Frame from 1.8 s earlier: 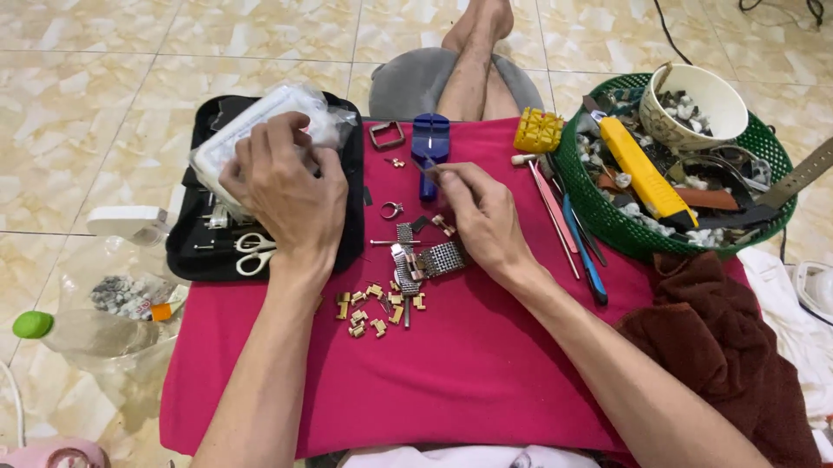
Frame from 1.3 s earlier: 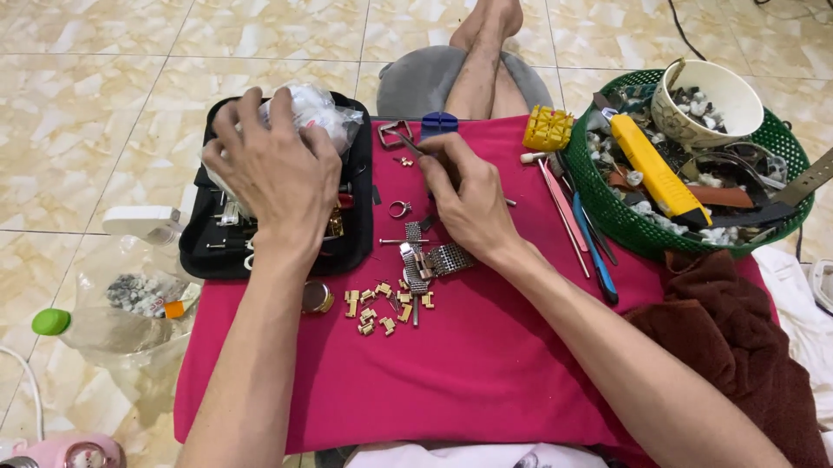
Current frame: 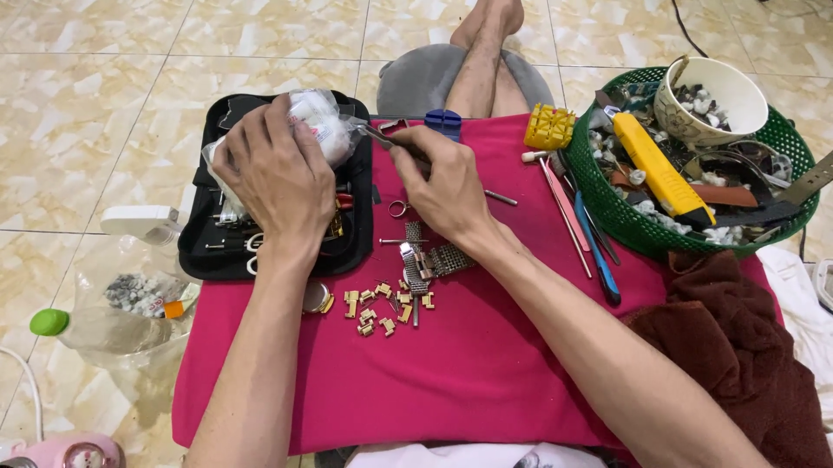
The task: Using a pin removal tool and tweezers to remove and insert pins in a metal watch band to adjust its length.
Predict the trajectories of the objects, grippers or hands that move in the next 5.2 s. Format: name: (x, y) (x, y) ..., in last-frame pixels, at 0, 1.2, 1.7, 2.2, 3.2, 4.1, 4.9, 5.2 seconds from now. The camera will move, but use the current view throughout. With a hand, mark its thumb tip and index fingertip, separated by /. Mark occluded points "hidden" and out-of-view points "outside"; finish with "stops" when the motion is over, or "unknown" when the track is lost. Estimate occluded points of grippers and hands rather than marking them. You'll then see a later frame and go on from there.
curved metal tweezers: (394, 144) (382, 146) (389, 153) (396, 153) (383, 156) (392, 159) stops
left hand: (295, 126)/(285, 102) (303, 123)/(289, 101) (305, 126)/(292, 102) (306, 124)/(294, 100) stops
right hand: (397, 150)/(388, 142) (379, 148)/(370, 139) (393, 154)/(382, 148) (399, 156)/(390, 155) (385, 156)/(375, 151) (398, 159)/(385, 159) (392, 158)/(380, 152) (396, 163)/(383, 166)

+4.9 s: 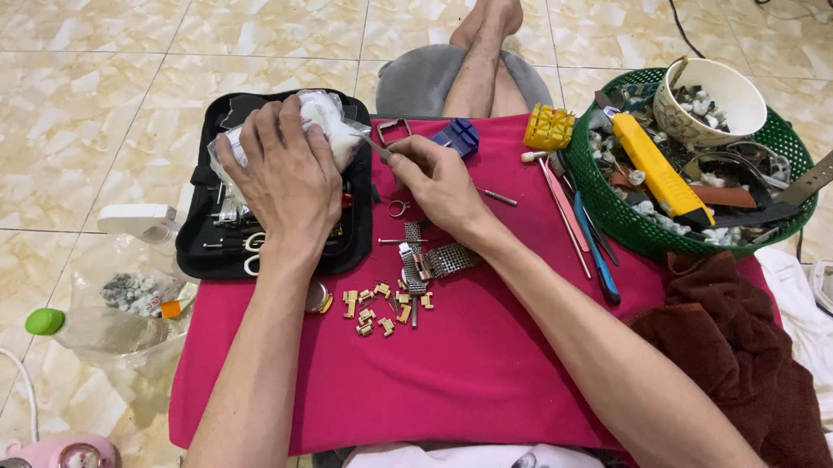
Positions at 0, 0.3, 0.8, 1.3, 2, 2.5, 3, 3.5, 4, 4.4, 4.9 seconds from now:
plastic pack of cotton wool: (284, 146) (284, 145) (284, 144) (281, 145) (269, 145) (261, 148) stops
curved metal tweezers: (391, 157) (393, 163) (397, 169) (414, 149) (430, 145) (451, 150) (446, 165) stops
small tuft of cotton: hidden hidden hidden (374, 128) (390, 122) (412, 125) (405, 150) (380, 162) (383, 151) (395, 141) (402, 149)
left hand: (314, 127)/(294, 100) (312, 125)/(294, 102) (310, 125)/(293, 101) (311, 128)/(292, 102) (290, 117)/(273, 98) (324, 123)/(311, 105) (422, 162)/(406, 120) (380, 123)/(389, 158) (377, 130)/(391, 143) (384, 137)/(398, 126) (408, 151)/(403, 146)
right hand: (392, 158)/(381, 152) (396, 163)/(384, 165) (399, 168)/(390, 170) (419, 150)/(405, 150) (436, 148)/(425, 144) (454, 154)/(449, 157) (452, 169)/(446, 172) (454, 167)/(443, 164) stops

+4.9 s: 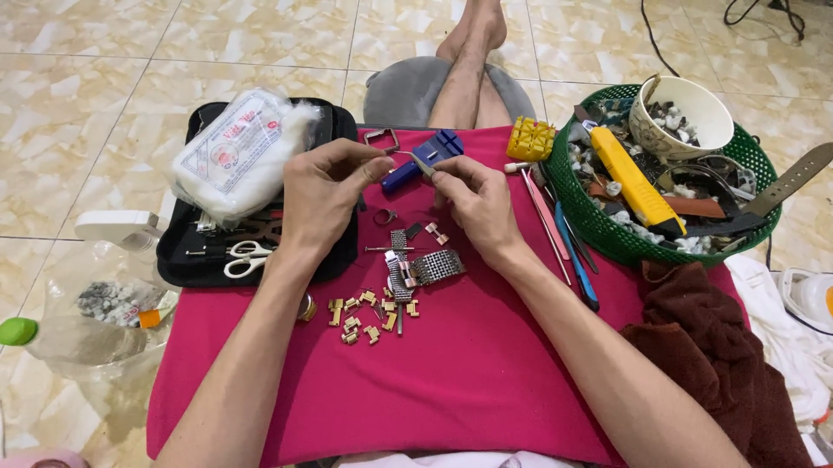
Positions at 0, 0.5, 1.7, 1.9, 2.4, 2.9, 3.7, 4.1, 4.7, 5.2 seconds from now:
left hand: (394, 160)/(389, 156) (384, 158)/(390, 159) (351, 133)/(364, 169) (395, 159)/(385, 167) (394, 150)/(401, 152) (403, 159)/(407, 145) (401, 165)/(377, 136) (396, 159)/(370, 144) (397, 158)/(374, 150) (384, 170)/(378, 155)

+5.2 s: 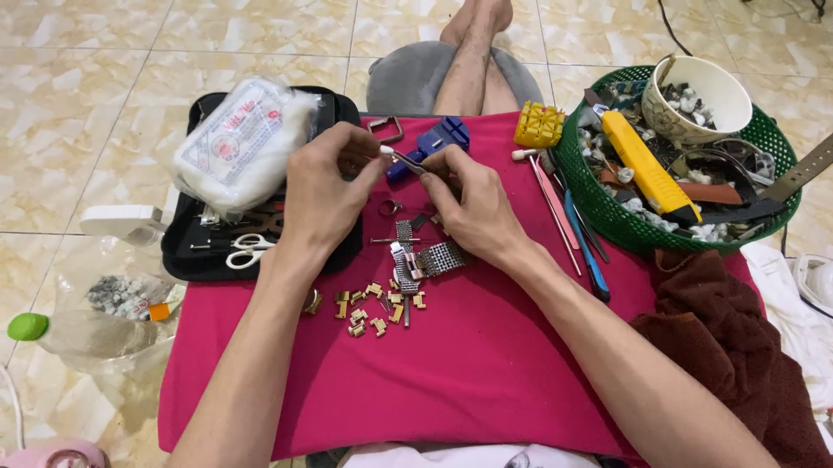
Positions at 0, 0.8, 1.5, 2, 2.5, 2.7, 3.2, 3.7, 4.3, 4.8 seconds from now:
curved metal tweezers: (418, 168) (263, 212) (210, 224) (210, 223) (220, 220) stops
small tuft of cotton: (387, 151) (217, 206) (160, 217) (164, 213) (174, 206) stops
spray bottle with white head: (125, 222) (126, 221) (126, 220) (100, 204) (131, 194) stops
left hand: (386, 161)/(380, 146) (107, 223)/(83, 226) (176, 217)/(83, 207) (166, 203)/(51, 175) (196, 202)/(91, 153) (194, 204)/(93, 151) (192, 209)/(102, 152) (186, 208)/(108, 150) stops
right hand: (427, 177)/(417, 171) (270, 218)/(270, 215) (220, 231)/(216, 226) (223, 231)/(215, 223) (230, 225)/(224, 221) stops

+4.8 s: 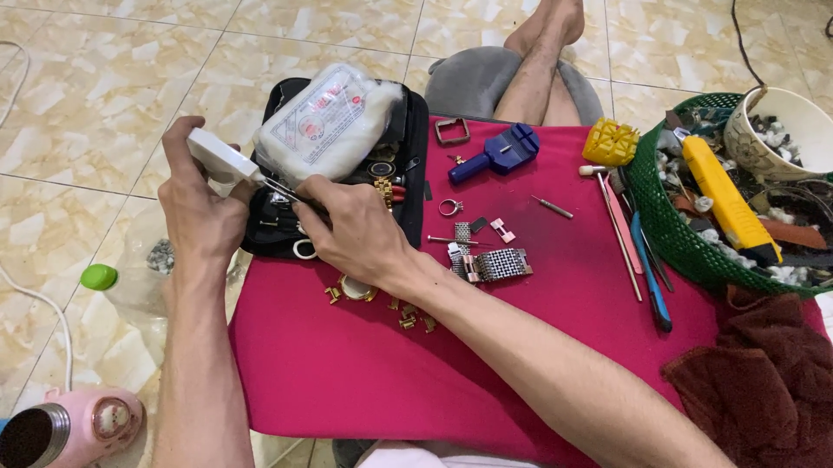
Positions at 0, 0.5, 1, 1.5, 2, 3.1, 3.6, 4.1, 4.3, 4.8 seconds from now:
curved metal tweezers: (292, 195) (291, 191) (311, 206) (368, 203) (522, 207) (566, 202) (573, 195) (578, 188) stops
small tuft of cotton: (258, 177) (259, 173) (275, 191) (333, 193) (485, 194) (536, 181) (548, 168) (559, 159) stops
spray bottle with white head: (221, 159) (204, 163) (200, 183) (199, 202) hidden (221, 202) stops
silver metal watch band: (497, 265) (497, 265) (497, 265) (497, 265) (497, 265) (509, 245) (504, 217) (509, 177) (527, 243) (513, 266)
left hand: (253, 183)/(200, 120) (247, 170)/(174, 129) (235, 180)/(174, 168) (235, 213)/(161, 166) (257, 142)/(241, 99) (521, 256)/(510, 224) (541, 177)/(521, 162) (539, 170)/(513, 152) (551, 261)/(550, 227) (503, 224)/(508, 215)
right hand: (302, 205)/(295, 199) (300, 202)/(308, 200) (315, 210)/(324, 210) (377, 210)/(380, 209) (526, 210)/(528, 208) (569, 209)/(568, 202) (579, 202)/(577, 192) (589, 198)/(584, 189) stops

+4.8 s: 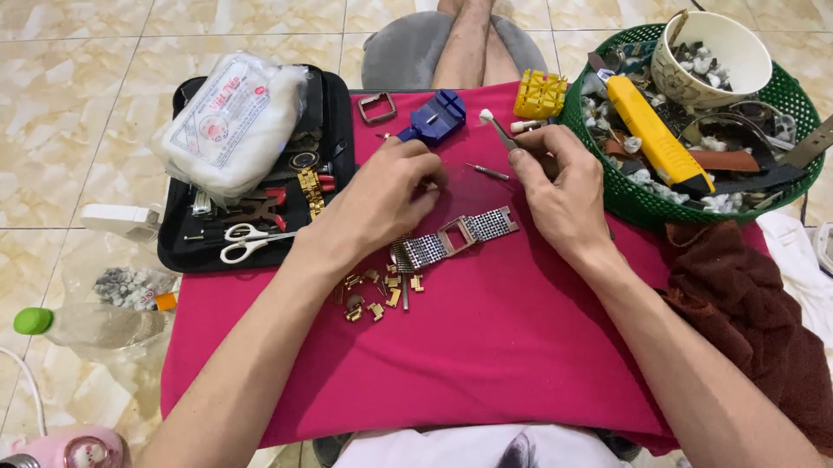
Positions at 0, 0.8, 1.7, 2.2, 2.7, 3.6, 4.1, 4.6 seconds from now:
curved metal tweezers: (510, 143) (501, 164) (499, 190) (499, 192) (493, 196) (491, 197) (490, 195) (511, 182)
small tuft of cotton: (485, 114) (467, 148) (466, 176) (466, 178) (460, 183) (454, 187) (455, 182) (480, 164)
silver metal watch band: (456, 237) (453, 197) (448, 196) stops
left hand: (438, 195)/(442, 185) (459, 217)/(450, 185) (459, 215)/(449, 185) (457, 215)/(452, 199) (465, 195)/(459, 165) (463, 215)/(446, 167) (468, 210)/(434, 192) (464, 207)/(433, 193)
right hand: (519, 152)/(516, 143) (507, 169)/(501, 161) (503, 195)/(499, 187) (502, 196)/(499, 187) (498, 199)/(491, 189) (498, 202)/(493, 193) (494, 201)/(490, 191) (514, 190)/(514, 181)

